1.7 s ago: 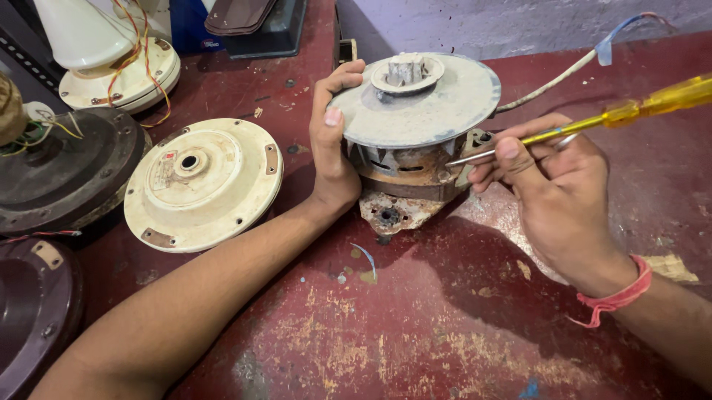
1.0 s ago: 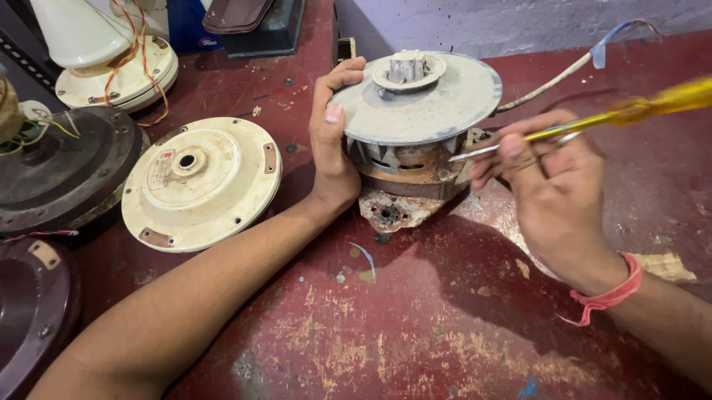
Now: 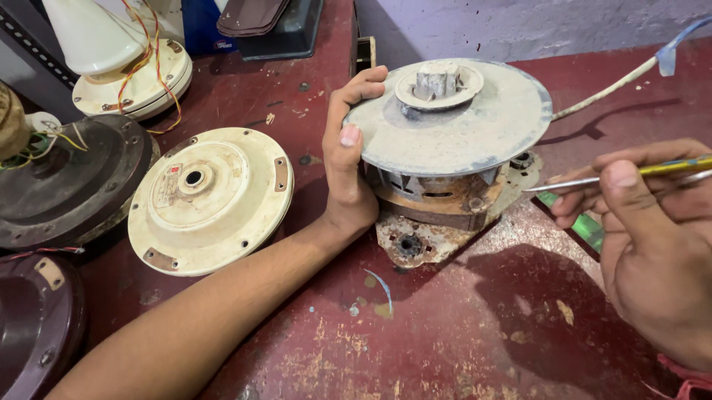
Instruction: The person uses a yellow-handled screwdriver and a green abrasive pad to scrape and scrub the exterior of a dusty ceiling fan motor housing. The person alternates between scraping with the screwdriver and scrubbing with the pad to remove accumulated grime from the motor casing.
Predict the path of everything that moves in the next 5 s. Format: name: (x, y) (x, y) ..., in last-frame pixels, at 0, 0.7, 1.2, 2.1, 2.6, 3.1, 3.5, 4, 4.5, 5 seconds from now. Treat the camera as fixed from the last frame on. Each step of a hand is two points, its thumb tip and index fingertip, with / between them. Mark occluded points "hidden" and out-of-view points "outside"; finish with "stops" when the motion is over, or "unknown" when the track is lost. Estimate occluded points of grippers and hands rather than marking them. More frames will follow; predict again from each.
yellow-handled screwdriver: (681, 167) (634, 196) (639, 187) (631, 197) (623, 250) (596, 312) (610, 316) (610, 294) (631, 205) (623, 180)
right hand: (623, 165)/(612, 166) (536, 199)/(530, 195) (544, 188)/(533, 188) (532, 206)/(528, 199) (527, 230)/(525, 225) (508, 249)/(505, 249) (497, 242)/(499, 250) (512, 241)/(514, 246) (540, 201)/(532, 202) (536, 184)/(522, 190)

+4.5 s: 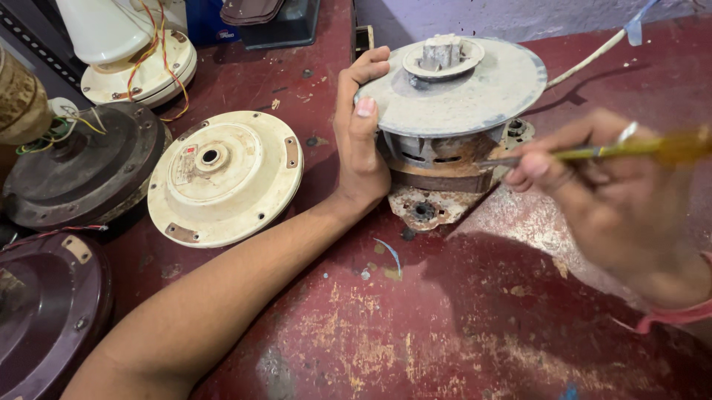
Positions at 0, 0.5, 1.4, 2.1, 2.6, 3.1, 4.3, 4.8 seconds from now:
yellow-handled screwdriver: (612, 151) (606, 134) (626, 174) (628, 167) (628, 189) (599, 252) (626, 109) (629, 114)
right hand: (532, 154)/(525, 157) (529, 143)/(517, 150) (523, 171)/(519, 167) (538, 158)/(525, 162) (534, 169)/(529, 173) (531, 199)/(527, 198) (533, 144)/(518, 156) (530, 148)/(518, 153)

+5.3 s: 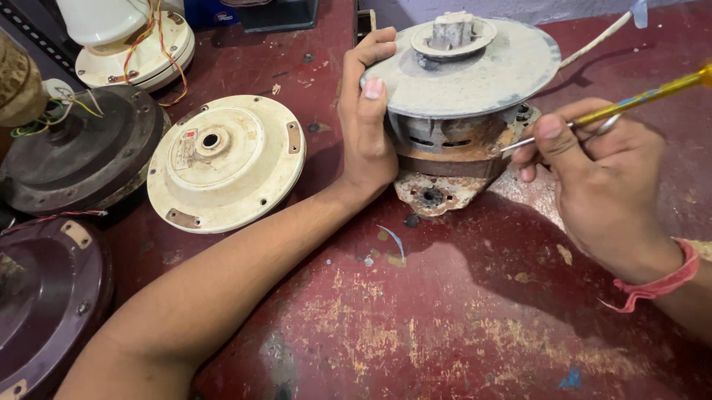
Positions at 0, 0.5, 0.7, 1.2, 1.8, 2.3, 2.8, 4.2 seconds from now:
yellow-handled screwdriver: (645, 98) (657, 110) (658, 108) (658, 119) (660, 106) (654, 122) (670, 143) (649, 154)
right hand: (541, 123)/(528, 141) (543, 126)/(532, 137) (545, 121)/(536, 135) (542, 122)/(533, 135) (545, 117)/(536, 132) (541, 124)/(535, 131) (541, 130)/(535, 142) (549, 138)/(548, 136)

